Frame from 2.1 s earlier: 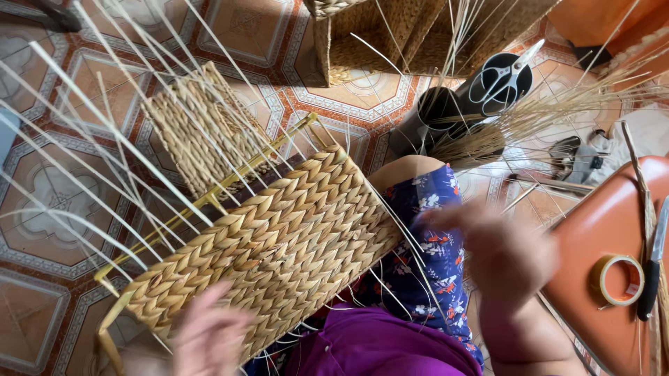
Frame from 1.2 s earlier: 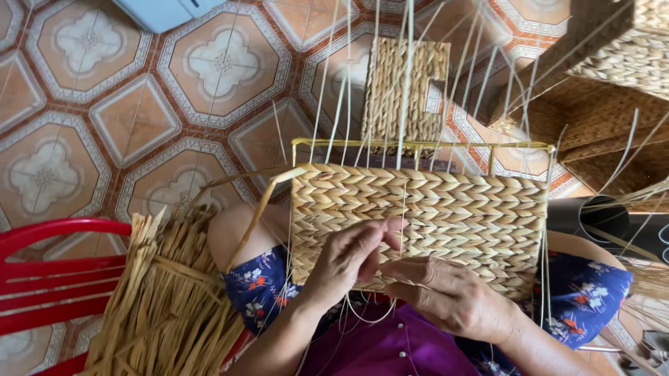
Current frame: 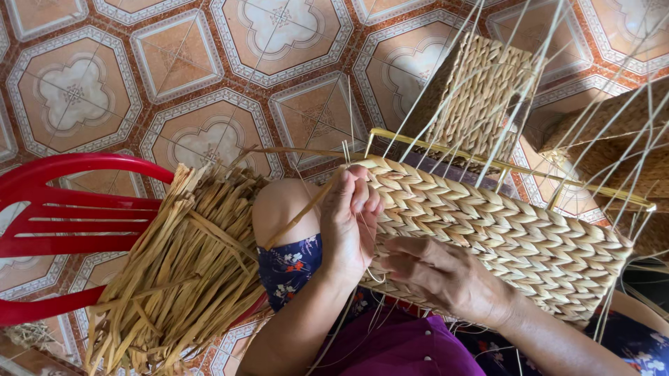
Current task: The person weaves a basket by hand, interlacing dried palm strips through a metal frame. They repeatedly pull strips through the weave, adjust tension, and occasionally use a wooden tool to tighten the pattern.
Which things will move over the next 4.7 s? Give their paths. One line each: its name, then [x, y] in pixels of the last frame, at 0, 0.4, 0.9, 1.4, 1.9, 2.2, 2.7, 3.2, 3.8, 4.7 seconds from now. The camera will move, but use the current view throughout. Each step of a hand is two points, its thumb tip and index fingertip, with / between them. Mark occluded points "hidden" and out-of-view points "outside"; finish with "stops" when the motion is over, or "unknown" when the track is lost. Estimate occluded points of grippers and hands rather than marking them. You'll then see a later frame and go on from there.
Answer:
partly woven basket on metal frame: [491, 240] [482, 230] [447, 240] [448, 238] [451, 233] [447, 234] [451, 237] [457, 241] stops
short orange-tan palm strip: [303, 211] [303, 211] [287, 180] [340, 233] [338, 220] [312, 219] [308, 130] [362, 126] [330, 119] [321, 133]
long tan palm strip: [298, 150] [298, 150] [298, 150] [300, 146] [302, 138] [290, 133] hidden hidden hidden hidden
thin white binding strand: [348, 162] [334, 150] [216, 116] [395, 59] [387, 66] [388, 60] hidden hidden hidden hidden
left hand: [343, 175]/[364, 175] [331, 167]/[356, 160] [334, 192]/[314, 163] [346, 191]/[338, 154] [364, 157]/[349, 149] [354, 159]/[347, 154] [360, 152]/[360, 154] [354, 154]/[367, 146] [361, 142]/[368, 142] [355, 143]/[358, 142]
right hand: [397, 284]/[385, 265] [383, 265]/[370, 262] [377, 90]/[388, 77] [375, 121]/[381, 131] [359, 132]/[377, 148] [346, 139]/[347, 138] [356, 133]/[358, 127] [385, 140]/[379, 129] [388, 155]/[382, 141] [382, 139]/[372, 131]

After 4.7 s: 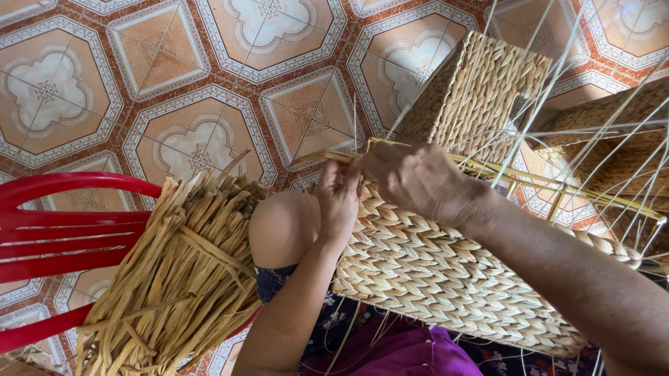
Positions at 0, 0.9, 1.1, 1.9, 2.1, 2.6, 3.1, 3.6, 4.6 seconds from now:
partly woven basket on metal frame: [470, 266] [473, 269] [477, 293] [470, 266] [472, 267] [478, 261] [477, 271] [463, 273] [484, 265]
short orange-tan palm strip: [324, 156] [314, 186] [308, 208] [404, 249] [398, 245] [397, 244] [399, 248] [408, 240] [423, 217]
long tan palm strip: hidden hidden hidden [488, 181] [517, 179] [512, 130] [494, 84] [416, 185] [450, 251]
left hand: [357, 162]/[361, 160] [367, 171]/[371, 161] [372, 175]/[377, 159] [389, 168]/[385, 163] [384, 165]/[382, 165] [387, 169]/[393, 168] [386, 164]/[386, 171] [385, 154]/[384, 151] [413, 170]/[422, 164]
right hand: [387, 160]/[376, 150] [392, 158]/[386, 136] [408, 206]/[405, 192] [435, 176]/[423, 159] [421, 154]/[418, 144] [434, 189]/[437, 158] [403, 180]/[401, 165] [424, 230]/[427, 178] [447, 197]/[461, 177]

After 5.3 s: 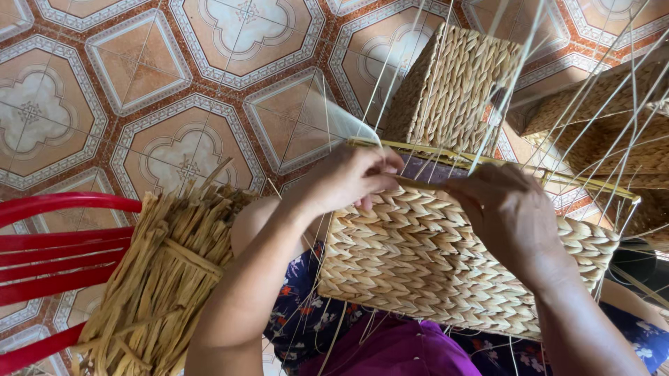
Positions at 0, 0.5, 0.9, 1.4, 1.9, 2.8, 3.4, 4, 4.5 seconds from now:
short orange-tan palm strip: [414, 217] [425, 217] [440, 232] [441, 227] [433, 170] [465, 220] stops
long tan palm strip: [423, 185] [466, 188] [451, 191] [436, 195] [436, 194] [435, 192] [460, 177] [538, 178] [468, 201]
left hand: [397, 184]/[401, 173] [378, 169]/[386, 168] [401, 176]/[412, 173] [379, 170]/[375, 171] [404, 176]/[405, 176] [400, 165]/[393, 155] [421, 184]/[412, 184] [428, 171]/[428, 172] [421, 167]/[425, 162]
right hand: [447, 196]/[447, 189] [423, 157]/[423, 156] [450, 207]/[449, 182] [443, 219]/[440, 206] [437, 185]/[423, 175] [470, 200]/[474, 194] [481, 206]/[479, 197] [482, 199]/[475, 189] [479, 220]/[488, 211]

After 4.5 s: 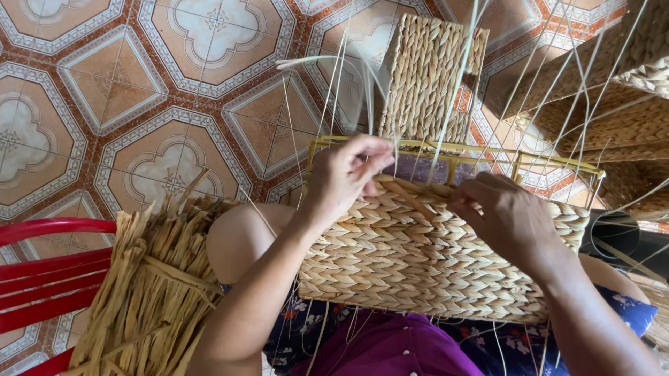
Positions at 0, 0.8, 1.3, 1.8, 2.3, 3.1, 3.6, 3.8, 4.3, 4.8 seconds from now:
partly woven basket on metal frame: [439, 245] [435, 243] [440, 242] [443, 234] [443, 220] [439, 253] [442, 245] [441, 243] [444, 241] [433, 243]
short orange-tan palm strip: [416, 204] [416, 204] [416, 204] [416, 204] [416, 204] [416, 204] [416, 204] [416, 204] [437, 207] hidden
long tan palm strip: [439, 191] [414, 169] [445, 201] [476, 233] [476, 233] [476, 233] [476, 233] [476, 233] hidden hidden
long greenish-tan palm strip: hidden hidden hidden hidden [137, 262] [195, 279] [507, 264] [600, 333] [571, 226] [549, 218]
left hand: [387, 162]/[391, 156] [394, 179]/[395, 176] [407, 170]/[413, 171] [107, 236]/[106, 225] [145, 266]/[123, 268] [229, 233]/[228, 241] [437, 277]/[432, 249] [399, 199]/[397, 183] [405, 185]/[402, 179] [405, 196]/[402, 193]
right hand: [450, 210]/[458, 199] [414, 182]/[415, 174] [430, 190]/[436, 186] [522, 256]/[514, 241] [503, 279]/[496, 262] [374, 271]/[362, 251] [527, 256]/[519, 235] [549, 238]/[549, 222] [448, 200]/[449, 193] [414, 186]/[422, 178]

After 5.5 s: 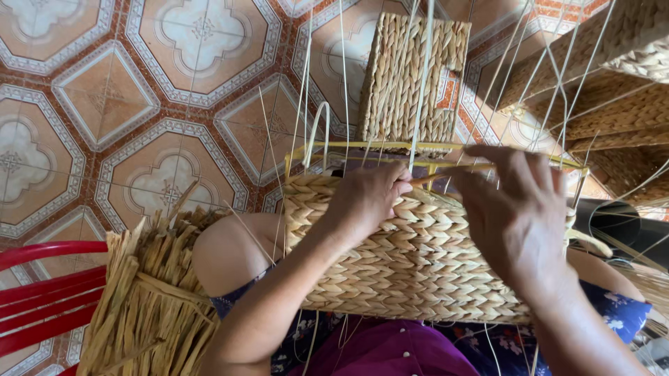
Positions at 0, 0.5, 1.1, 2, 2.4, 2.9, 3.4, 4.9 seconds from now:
long tan palm strip: [429, 179] [453, 144] [427, 187] [435, 193] [411, 253] [426, 251] [434, 236] [442, 241]
long greenish-tan palm strip: [587, 240] [453, 229] [450, 222] [533, 146] [507, 121] [435, 77] [406, 74] [502, 206]
left hand: [401, 183]/[398, 185] [394, 181]/[395, 182] [391, 160]/[394, 159] [418, 179]/[409, 175] [422, 215]/[410, 213] [412, 188]/[411, 180] [414, 185]/[411, 178] [285, 208]/[287, 203]
right hand: [467, 189]/[464, 179] [462, 168]/[451, 170] [449, 195]/[457, 186] [447, 220]/[451, 203] [431, 184]/[435, 178] [441, 178]/[446, 170] [464, 180]/[473, 177] [580, 206]/[571, 211]

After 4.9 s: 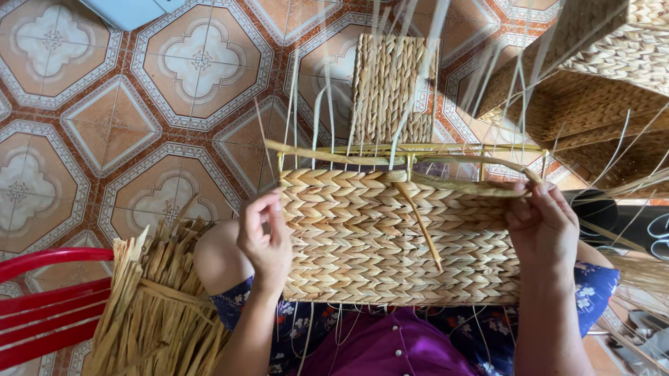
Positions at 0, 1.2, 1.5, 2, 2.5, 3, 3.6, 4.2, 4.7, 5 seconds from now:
partly woven basket on metal frame: [402, 232] [408, 231] [408, 231] [407, 232] [415, 229] [429, 212] [405, 212] [413, 235] stops
long tan palm strip: [423, 228] [435, 182] [428, 171] [446, 184] hidden hidden hidden hidden hidden hidden
long greenish-tan palm strip: [470, 188] [588, 215] [571, 220] [595, 234] [478, 205] [484, 199] [494, 238] [496, 220] [567, 229] [563, 233]
long golden palm strip: hidden hidden hidden hidden hidden [134, 286] [255, 282] [491, 179] [588, 200] [586, 195]
left hand: [276, 202]/[277, 197] [397, 183]/[408, 180] [416, 174]/[420, 170] [432, 174]/[436, 175] [168, 214]/[168, 200] [140, 278]/[134, 281] [393, 228]/[394, 229] [428, 176]/[423, 167] [419, 190]/[416, 185] [420, 191]/[419, 190]
right hand: [541, 184]/[533, 190] [464, 181]/[454, 170] [439, 172]/[437, 165] [463, 184]/[474, 181] [528, 234]/[538, 221] [521, 255]/[518, 242] [424, 243]/[416, 216] [573, 221]/[579, 211] [447, 182]/[449, 172] [429, 179]/[435, 171]

